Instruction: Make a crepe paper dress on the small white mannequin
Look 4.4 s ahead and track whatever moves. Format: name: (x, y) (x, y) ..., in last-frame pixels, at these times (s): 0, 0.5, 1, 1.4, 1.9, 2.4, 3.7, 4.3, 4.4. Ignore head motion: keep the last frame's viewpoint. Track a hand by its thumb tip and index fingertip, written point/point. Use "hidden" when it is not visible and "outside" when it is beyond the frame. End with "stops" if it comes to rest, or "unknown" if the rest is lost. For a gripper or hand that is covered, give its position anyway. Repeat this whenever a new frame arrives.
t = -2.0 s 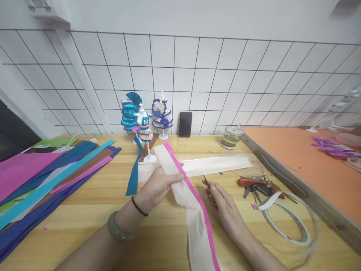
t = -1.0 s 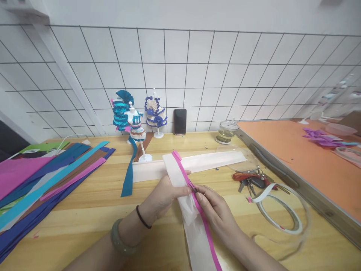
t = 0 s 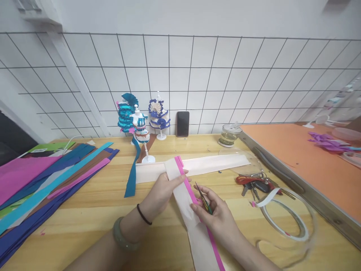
cream crepe paper strip with pink edge: (193, 217) (192, 219) (197, 224) (199, 225) (199, 224) (201, 224) (201, 226) stops
yellow-handled thread snips: (205, 200) (202, 191) (201, 192) (201, 191) (201, 189) (201, 189) hidden (199, 190) (199, 189)
left hand: (188, 175)/(188, 171) (187, 173)/(191, 175) (197, 184)/(199, 186) (199, 187)/(201, 189) (200, 188)/(202, 189) (200, 187)/(202, 189) (195, 183)/(192, 188) (198, 186)/(194, 192) (199, 186)/(194, 192)
right hand: (193, 202)/(194, 187) (204, 191)/(197, 191) (202, 192)/(195, 193) stops

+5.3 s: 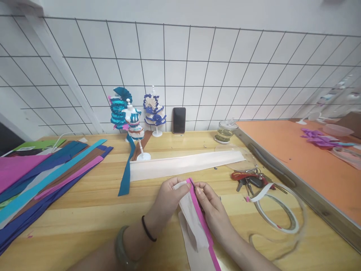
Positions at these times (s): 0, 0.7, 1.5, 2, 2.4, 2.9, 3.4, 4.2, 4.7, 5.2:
cream crepe paper strip with pink edge: (196, 225) (201, 227) (190, 230) (189, 234) (190, 236) (189, 238) (165, 236) (198, 191) (213, 177) (239, 206)
yellow-handled thread snips: (195, 188) (201, 188) (195, 189) (192, 193) (193, 193) (208, 182) (214, 184) (223, 187) stops
left hand: (193, 184)/(189, 190) (195, 184)/(192, 188) (193, 194)/(187, 201) (193, 199)/(193, 199) (192, 200)/(190, 201) (192, 187)/(191, 187) (176, 180)/(181, 151) outside/(218, 243) (173, 225)/(177, 214) (168, 214)/(169, 208)
right hand: (196, 187)/(192, 190) (202, 182)/(197, 181) (198, 191)/(194, 200) (197, 196)/(187, 197) (196, 194)/(187, 198) (209, 184)/(207, 179) (175, 171)/(177, 185) (234, 79)/(228, 87) (296, 124)/(286, 125) unknown

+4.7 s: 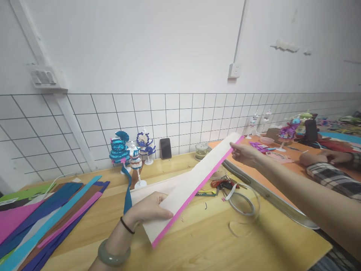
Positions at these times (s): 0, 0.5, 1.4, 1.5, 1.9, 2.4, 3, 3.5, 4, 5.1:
cream crepe paper strip with pink edge: (193, 183) (206, 190) (205, 197) (205, 197) (210, 200) (212, 202) (215, 205) stops
yellow-handled thread snips: (206, 193) (206, 193) (206, 193) (206, 193) (206, 193) (206, 193) (206, 193) (206, 193) (206, 193) (179, 191)
small white mannequin with teal and brown paper scraps: (135, 162) (135, 162) (135, 162) (135, 162) (135, 162) (135, 162) (133, 155) (148, 167) (166, 202) (145, 192)
left hand: (174, 217)/(176, 213) (170, 218)/(170, 215) (168, 217)/(168, 216) (168, 218)/(168, 217) (166, 221)/(167, 221) (143, 186)/(140, 184) (139, 163)/(139, 163) (155, 180)/(153, 188) (173, 219)/(170, 231) (149, 204)/(148, 208)

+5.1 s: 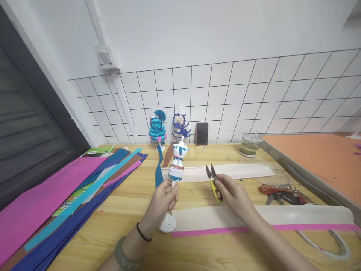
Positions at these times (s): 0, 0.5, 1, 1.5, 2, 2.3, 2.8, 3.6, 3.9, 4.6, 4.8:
yellow-handled thread snips: (214, 183) (205, 197) (206, 201) (201, 204) (202, 205) stops
small white mannequin with teal and brown paper scraps: (177, 172) (189, 185) (190, 190) (183, 182) stops
left hand: (179, 185)/(177, 188) (187, 197)/(187, 206) (188, 201)/(187, 209) (189, 196)/(189, 196) (190, 197)/(191, 198) (190, 197)/(191, 198) (188, 197)/(191, 199) (190, 198)/(192, 200) (189, 198)/(191, 196) stops
right hand: (216, 181)/(212, 182) (203, 201)/(197, 197) (205, 204)/(205, 205) (199, 194)/(197, 211) (199, 193)/(198, 210) (199, 193)/(199, 209) (199, 194)/(198, 210) (199, 196)/(196, 210) stops

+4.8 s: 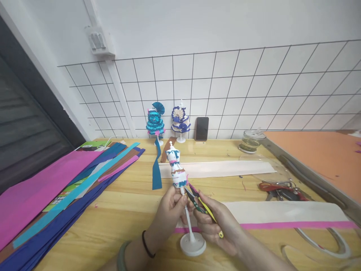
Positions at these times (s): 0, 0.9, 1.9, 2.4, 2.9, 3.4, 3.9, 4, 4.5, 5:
yellow-handled thread snips: (202, 206) (198, 202) (201, 206) (204, 206) (203, 205) (191, 194) (201, 203) (203, 200) (199, 191) hidden
small white mannequin with teal and brown paper scraps: (179, 178) (180, 179) (180, 179) (182, 179) (181, 179) (180, 180) (178, 178) (178, 177) (173, 173) (188, 181)
left hand: (190, 195)/(189, 193) (191, 196)/(190, 194) (191, 196)/(189, 197) (189, 197)/(189, 196) (191, 197)/(189, 196) (190, 196)/(188, 199) (190, 194)/(189, 194) (188, 192)/(187, 193) (179, 186)/(180, 188) (191, 198)/(192, 200)
right hand: (198, 192)/(194, 206) (196, 192)/(195, 209) (195, 192)/(193, 206) (196, 193)/(197, 207) (197, 192)/(196, 204) (193, 193)/(197, 209) (196, 189)/(193, 204) (197, 186)/(195, 201) (202, 193)/(195, 187) (194, 193)/(191, 192)

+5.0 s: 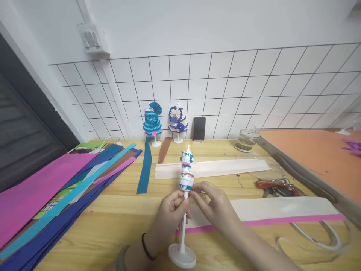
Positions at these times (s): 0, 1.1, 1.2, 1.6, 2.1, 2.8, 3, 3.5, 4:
left hand: (190, 199)/(191, 200) (191, 200)/(191, 203) (191, 201)/(191, 203) (193, 205)/(193, 207) (190, 198)/(193, 199) (190, 200)/(194, 202) (190, 198)/(194, 201) (183, 190)/(185, 194) (182, 192)/(187, 197)
right hand: (193, 193)/(190, 193) (193, 190)/(189, 192) (194, 191)/(190, 192) (198, 193)/(193, 196) (194, 189)/(193, 194) (196, 192)/(194, 200) (198, 192)/(194, 200) (198, 195)/(195, 204) (194, 201)/(190, 209)

